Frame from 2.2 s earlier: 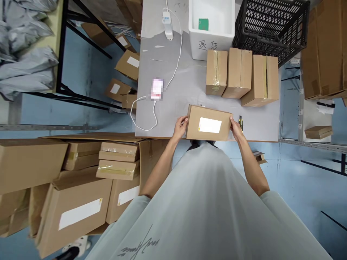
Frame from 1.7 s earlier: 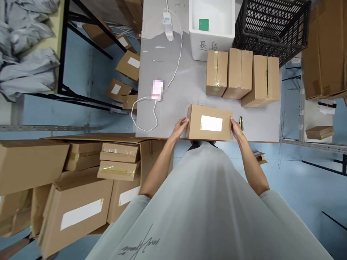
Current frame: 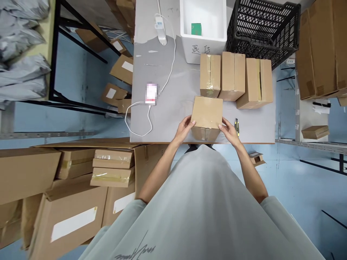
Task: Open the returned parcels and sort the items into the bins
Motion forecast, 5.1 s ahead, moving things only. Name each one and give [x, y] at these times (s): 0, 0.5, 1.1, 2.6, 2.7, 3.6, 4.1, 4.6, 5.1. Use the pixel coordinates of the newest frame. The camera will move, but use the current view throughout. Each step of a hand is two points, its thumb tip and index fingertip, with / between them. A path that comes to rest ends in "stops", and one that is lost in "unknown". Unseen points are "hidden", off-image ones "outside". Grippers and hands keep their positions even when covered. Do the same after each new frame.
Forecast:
left hand: [196, 121]/[195, 115] [200, 124]/[195, 110] [197, 126]/[194, 117] [191, 123]/[192, 117] [192, 123]/[192, 117] [189, 126]/[189, 119] [192, 125]/[191, 117] [191, 118]/[196, 113] [195, 130]/[184, 121]
right hand: [218, 125]/[218, 116] [217, 119]/[216, 109] [213, 122]/[212, 113] [218, 123]/[216, 117] [218, 123]/[216, 117] [215, 127]/[214, 120] [213, 123]/[213, 118] [202, 137]/[204, 133] [236, 128]/[240, 127]

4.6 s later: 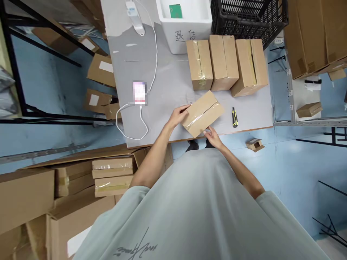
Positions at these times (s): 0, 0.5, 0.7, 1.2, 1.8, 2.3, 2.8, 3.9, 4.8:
small cardboard box with white labels: [203, 114] [199, 112] [203, 111] [211, 109] [209, 110] [210, 110] [210, 110] [207, 110] [205, 110]
yellow and black utility knife: [235, 117] [234, 116] [233, 115] [224, 103] [200, 111] [199, 110] [211, 108] [243, 108] [242, 111]
left hand: [187, 112]/[191, 106] [194, 123]/[181, 117] [196, 121]/[186, 112] [197, 119]/[188, 104] [196, 119]/[193, 105] [196, 119]/[192, 105] [196, 119]/[192, 105] [222, 124]/[222, 98] [219, 124]/[218, 98]
right hand: [202, 130]/[203, 125] [234, 117]/[237, 115] [232, 117]/[234, 117] [226, 108]/[224, 105] [204, 113]/[202, 110] [202, 113]/[201, 110] [212, 110]/[211, 109] [240, 111]/[234, 113] [236, 114]/[231, 117]

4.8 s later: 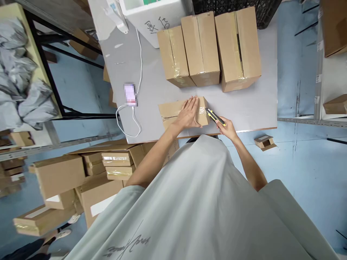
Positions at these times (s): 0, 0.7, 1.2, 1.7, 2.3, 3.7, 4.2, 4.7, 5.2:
small cardboard box with white labels: [183, 113] [185, 114] [176, 111] [172, 114] [176, 106] [177, 109] stops
yellow and black utility knife: [216, 118] [188, 129] [120, 130] outside [191, 130] [194, 116] [202, 128] [142, 120] [104, 129]
left hand: [202, 128]/[199, 98] [182, 126]/[166, 97] [172, 125]/[158, 110] [183, 137]/[174, 119] [197, 120]/[185, 93] [192, 124]/[184, 94] [192, 125]/[185, 94] [174, 126]/[157, 111] [168, 123]/[160, 116]
right hand: [214, 120]/[213, 120] [216, 121]/[218, 121] [198, 111]/[202, 109] [184, 103]/[189, 100] [211, 119]/[212, 119] [205, 110]/[204, 111] [210, 124]/[211, 125] [199, 109]/[207, 111] [196, 109]/[204, 113]

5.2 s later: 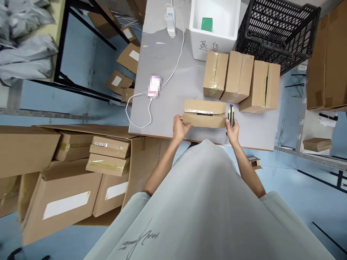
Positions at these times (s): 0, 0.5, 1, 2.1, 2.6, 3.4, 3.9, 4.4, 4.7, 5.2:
small cardboard box with white labels: [204, 114] [207, 114] [205, 119] [210, 112] [202, 118] [207, 121] [205, 116] stops
yellow and black utility knife: [231, 116] [237, 122] hidden hidden hidden [246, 130] stops
left hand: [191, 124]/[186, 116] [191, 122]/[187, 119] [187, 130]/[185, 118] [196, 111]/[189, 100] [179, 107]/[180, 115] [188, 116]/[187, 111] [185, 116]/[184, 111] [196, 113]/[198, 106] stops
right hand: [226, 119]/[228, 124] [235, 124]/[236, 126] [234, 123]/[237, 116] [230, 109]/[230, 110] [220, 112]/[222, 114] [231, 126]/[232, 115] [229, 118]/[229, 114] [225, 121]/[225, 116] stops

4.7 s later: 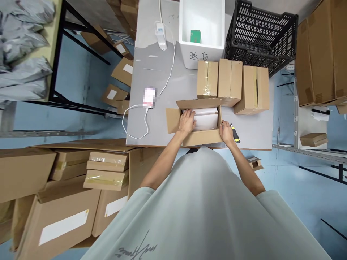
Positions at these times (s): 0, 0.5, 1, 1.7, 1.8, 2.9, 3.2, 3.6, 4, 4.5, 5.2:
small cardboard box with white labels: [200, 123] [200, 123] [200, 123] [200, 124] [201, 124] [207, 139] [207, 141] [216, 143] [227, 135] stops
white foam-wrapped flat item: [203, 119] [204, 120] [204, 120] [204, 121] [205, 121] [197, 114] [189, 113] [190, 117] [197, 121] [200, 121] [217, 123]
white paper sheet: hidden hidden hidden hidden hidden [217, 121] [222, 118] [224, 119] [225, 121] [225, 111] [235, 113]
left hand: [194, 120]/[195, 112] [194, 121]/[195, 112] [194, 121]/[195, 112] [195, 121]/[194, 113] [195, 121]/[195, 114] [185, 119]/[180, 114] [180, 118]/[179, 114] [183, 121]/[183, 118] [188, 124]/[188, 122] [194, 125]/[193, 122] [198, 126]/[199, 123]
right hand: [221, 125]/[220, 121] [221, 125]/[220, 121] [221, 124]/[220, 120] [221, 125]/[220, 121] [221, 125]/[219, 121] [222, 127]/[220, 125] [225, 129]/[223, 128] [231, 133]/[233, 128] [222, 120]/[217, 119] [221, 126]/[215, 122] [222, 124]/[217, 121]

